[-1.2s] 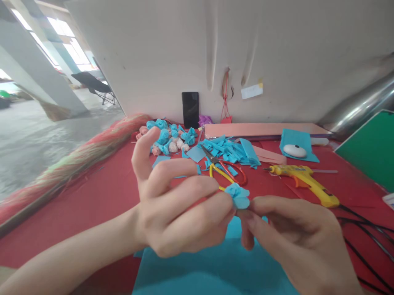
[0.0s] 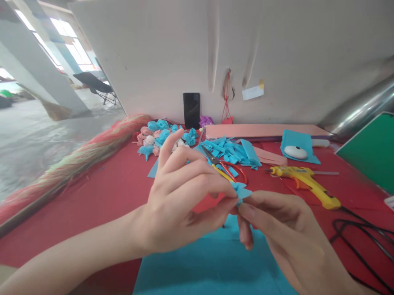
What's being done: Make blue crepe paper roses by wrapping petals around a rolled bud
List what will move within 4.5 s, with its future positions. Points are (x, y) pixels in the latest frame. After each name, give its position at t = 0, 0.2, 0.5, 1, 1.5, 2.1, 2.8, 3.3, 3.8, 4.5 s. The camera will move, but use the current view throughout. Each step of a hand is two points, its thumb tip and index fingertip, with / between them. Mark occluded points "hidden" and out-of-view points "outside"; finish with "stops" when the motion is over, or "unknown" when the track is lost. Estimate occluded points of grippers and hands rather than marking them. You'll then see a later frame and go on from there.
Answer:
blue crepe paper rose: (240, 193) (237, 191) (234, 191) (237, 190) (233, 197) (230, 210) (227, 216) (225, 220) (225, 218) (236, 215)
left hand: (229, 184)/(228, 198) (222, 182)/(221, 198) (216, 183)/(217, 198) (225, 186)/(226, 200) (213, 194)/(217, 206) (222, 210)/(225, 206) (219, 210)/(238, 213) (222, 208)/(248, 222) (229, 196)/(229, 217) (236, 198)/(236, 206)
right hand: (237, 209)/(240, 230) (235, 207)/(238, 229) (231, 204)/(242, 233) (237, 206)/(247, 237) (236, 211)/(241, 232) (243, 215)/(246, 235) (249, 219)/(238, 236) (223, 250)/(227, 236) (242, 218)/(240, 232) (239, 213)/(234, 237)

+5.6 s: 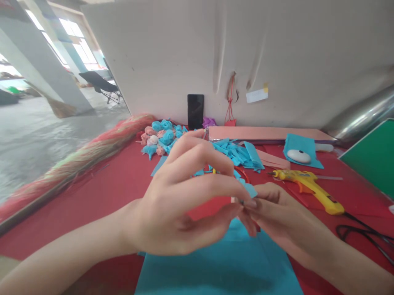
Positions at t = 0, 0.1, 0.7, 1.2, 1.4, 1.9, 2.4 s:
left hand: (232, 195)/(244, 203) (231, 191)/(243, 197) (229, 188)/(235, 202) (231, 189)/(233, 201) (229, 192)/(225, 202) (229, 188)/(229, 200) (229, 182)/(230, 196)
right hand: (237, 200)/(246, 231) (240, 199)/(252, 234) (238, 197)/(245, 225) (235, 200)/(246, 231) (231, 200)/(244, 231) (235, 197)/(244, 233) (236, 199)/(236, 220)

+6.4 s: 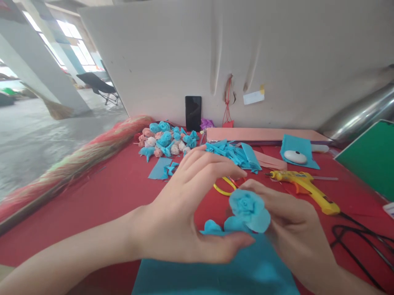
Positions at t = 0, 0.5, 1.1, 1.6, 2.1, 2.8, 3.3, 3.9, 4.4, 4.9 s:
blue crepe paper rose: (248, 209) (247, 243) (243, 235) (242, 212) (234, 224) outside outside (228, 241) (262, 210) (265, 200)
blue crepe paper petal: (212, 227) (212, 227) (212, 227) (212, 227) (212, 227) (224, 225) (225, 226) hidden hidden hidden
left hand: (246, 235)/(249, 186) (235, 292)/(251, 242) (246, 247)/(238, 233) (236, 190)/(227, 207) (209, 217)/(212, 222) (212, 235)/(219, 236) (213, 221)/(215, 231) (210, 206)/(210, 207) (240, 197)/(232, 192) (240, 191)/(245, 196)
right hand: (242, 210)/(229, 216) (248, 226)/(259, 259) (245, 226)/(257, 252) (244, 210)/(239, 238) (236, 223)/(238, 247) outside outside (230, 236)/(225, 252) (255, 201)/(242, 226) (257, 200)/(247, 206)

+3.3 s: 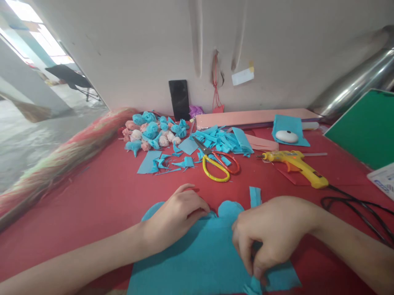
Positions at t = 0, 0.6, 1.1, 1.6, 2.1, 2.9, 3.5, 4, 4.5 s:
blue crepe paper rose: (253, 287) (218, 228) (249, 193) (252, 182) (244, 186) (224, 167) (231, 183) (240, 187) (238, 195)
blue crepe paper petal: (211, 215) (201, 202) hidden (208, 166) (214, 178) (201, 160) hidden hidden hidden
left hand: (206, 209)/(209, 218) (200, 195)/(200, 196) (225, 182)/(216, 178) (225, 176)/(230, 181) (229, 185)/(240, 195) (225, 172)/(232, 179) (230, 186)/(240, 190) (227, 189)/(250, 209) (239, 200)/(256, 199)
right hand: (257, 277)/(263, 289) (220, 223)/(215, 239) (241, 185)/(228, 213) (244, 184)/(233, 191) (233, 191)/(224, 196) (236, 183)/(222, 190) (222, 199)/(230, 216) (234, 190)/(226, 185) (233, 192)/(223, 194)

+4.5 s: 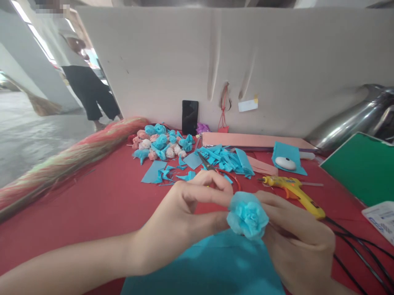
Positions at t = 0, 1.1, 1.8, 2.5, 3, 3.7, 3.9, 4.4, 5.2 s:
blue crepe paper rose: (248, 216) (244, 194) (242, 194) (249, 215) (246, 215) (243, 200) (242, 204) (239, 207) (229, 209)
blue crepe paper petal: (240, 202) (234, 186) (231, 191) (237, 201) (234, 201) (230, 197) (229, 198) hidden hidden
left hand: (249, 220)/(266, 221) (238, 210)/(253, 202) (238, 201)/(246, 215) (246, 222)/(263, 241) (238, 217)/(248, 239) (243, 207)/(250, 221) (247, 210)/(250, 224) (245, 217)/(247, 221) (236, 222)/(229, 218)
right hand: (240, 213)/(236, 214) (235, 208)/(232, 199) (238, 210)/(239, 219) (233, 222)/(238, 215) (229, 223)/(234, 226) (236, 210)/(235, 215) (236, 213)/(236, 225) (232, 219)/(234, 233) (223, 217)/(223, 234)

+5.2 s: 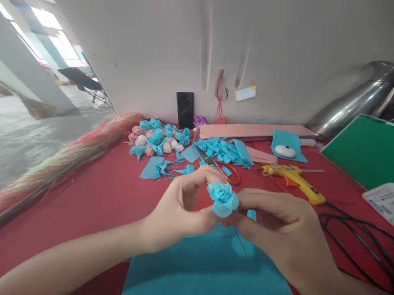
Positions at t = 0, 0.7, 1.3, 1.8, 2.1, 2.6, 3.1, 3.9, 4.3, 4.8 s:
blue crepe paper rose: (223, 199) (212, 207) (208, 210) (210, 208) (214, 204) (224, 189) (224, 193) (220, 197) (216, 203) (215, 204)
left hand: (231, 212)/(223, 208) (207, 217)/(238, 202) (205, 216)/(241, 206) (208, 215)/(242, 200) (207, 214)/(236, 190) (213, 192)/(224, 202) (206, 188)/(213, 207) (217, 198)/(233, 192) (213, 210)/(234, 189) (215, 213)/(236, 196)
right hand: (218, 208)/(218, 225) (233, 208)/(224, 221) (232, 213)/(222, 216) (230, 213)/(222, 213) (232, 203)/(222, 208) (248, 195)/(241, 219) (249, 196)/(244, 219) (240, 202)/(235, 220) (236, 204)/(230, 220) (239, 205)/(229, 218)

